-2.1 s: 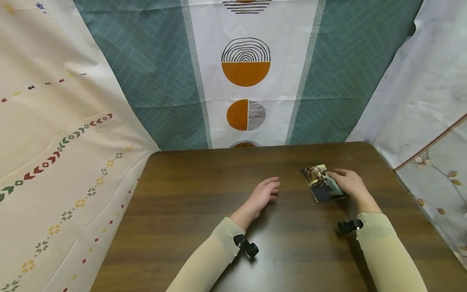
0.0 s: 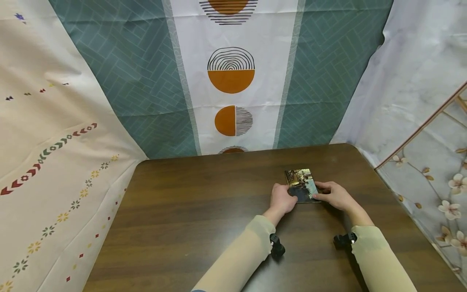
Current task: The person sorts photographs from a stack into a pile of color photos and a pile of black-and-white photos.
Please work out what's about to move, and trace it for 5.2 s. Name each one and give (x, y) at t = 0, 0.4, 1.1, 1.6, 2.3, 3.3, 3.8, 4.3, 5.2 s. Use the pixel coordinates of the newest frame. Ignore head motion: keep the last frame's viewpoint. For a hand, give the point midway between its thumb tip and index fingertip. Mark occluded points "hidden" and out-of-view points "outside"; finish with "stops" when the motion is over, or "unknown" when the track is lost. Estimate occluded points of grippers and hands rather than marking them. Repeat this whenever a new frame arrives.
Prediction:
color photo of a yellow and blue scene: (302, 185) (302, 185) (289, 181) (254, 179) (204, 183) stops
left hand: (290, 192) (291, 191) (279, 184) (245, 182) (196, 188) (189, 192) (189, 192) (189, 191) (194, 186)
right hand: (311, 189) (312, 188) (301, 182) (267, 182) (216, 186) (208, 189) (208, 188) (208, 188) (224, 192)

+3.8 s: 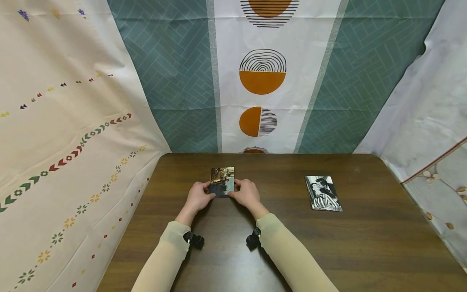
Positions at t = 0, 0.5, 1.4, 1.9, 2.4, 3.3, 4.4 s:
left hand: (210, 188) (210, 187) (216, 183) (242, 184) (270, 192) (305, 198) (310, 201)
right hand: (229, 186) (229, 186) (244, 190) (271, 185) (296, 186) (335, 192) (334, 198)

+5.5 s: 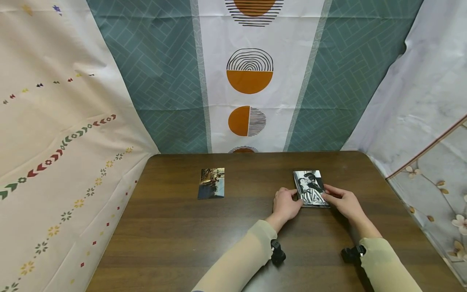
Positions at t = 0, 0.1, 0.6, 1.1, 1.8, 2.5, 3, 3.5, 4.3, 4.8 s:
black-and-white photo of a couple with striped clothing: (310, 187) (309, 187) (300, 183) (284, 179) (265, 179) (260, 181) stops
left hand: (298, 196) (297, 196) (288, 190) (272, 187) (254, 188) (250, 191) stops
right hand: (321, 190) (320, 190) (311, 187) (296, 183) (275, 183) (268, 188) stops

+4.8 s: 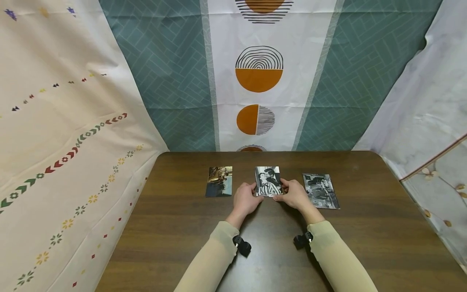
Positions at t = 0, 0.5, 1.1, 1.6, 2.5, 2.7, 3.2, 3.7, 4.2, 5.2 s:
left hand: (258, 190) (257, 190) (256, 190) (258, 187) (293, 197) (297, 199) (306, 200) stops
right hand: (276, 189) (276, 189) (277, 189) (283, 189) (311, 187) (318, 189) (332, 195) (333, 198) stops

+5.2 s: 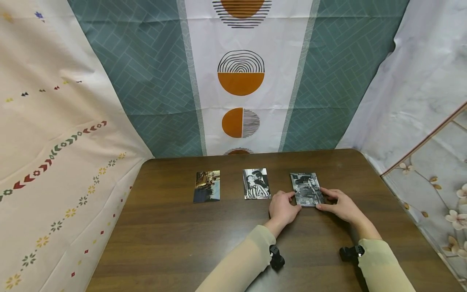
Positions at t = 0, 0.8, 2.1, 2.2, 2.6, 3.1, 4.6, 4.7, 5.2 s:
gray black-and-white photo: (306, 189) (299, 182) (255, 181) stops
left hand: (296, 199) (288, 195) (245, 192) (246, 192) (246, 194) (246, 194) (246, 194) (245, 194) (247, 189)
right hand: (317, 197) (308, 190) (264, 187) (264, 188) (264, 190) (264, 191) (264, 191) (264, 190) (277, 186)

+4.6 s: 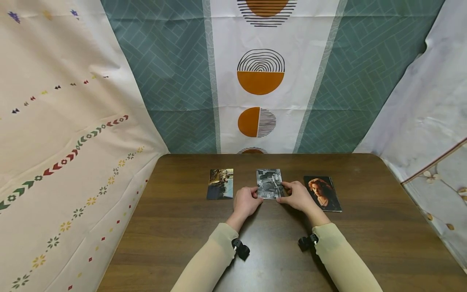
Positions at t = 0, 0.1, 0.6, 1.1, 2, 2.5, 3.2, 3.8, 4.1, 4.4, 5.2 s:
dark color portrait photo of a woman: (322, 193) (322, 193) (322, 193) (322, 193) (322, 193) (322, 193) (324, 194) (323, 191) (314, 189) (305, 187) (269, 184)
left hand: (259, 194) (259, 193) (261, 189) (285, 196) (311, 206) (313, 207) (312, 205) (311, 202) (303, 200) (295, 197) (257, 193)
right hand: (278, 191) (278, 191) (292, 188) (316, 192) (338, 199) (335, 202) (336, 201) (335, 199) (328, 198) (319, 197) (282, 193)

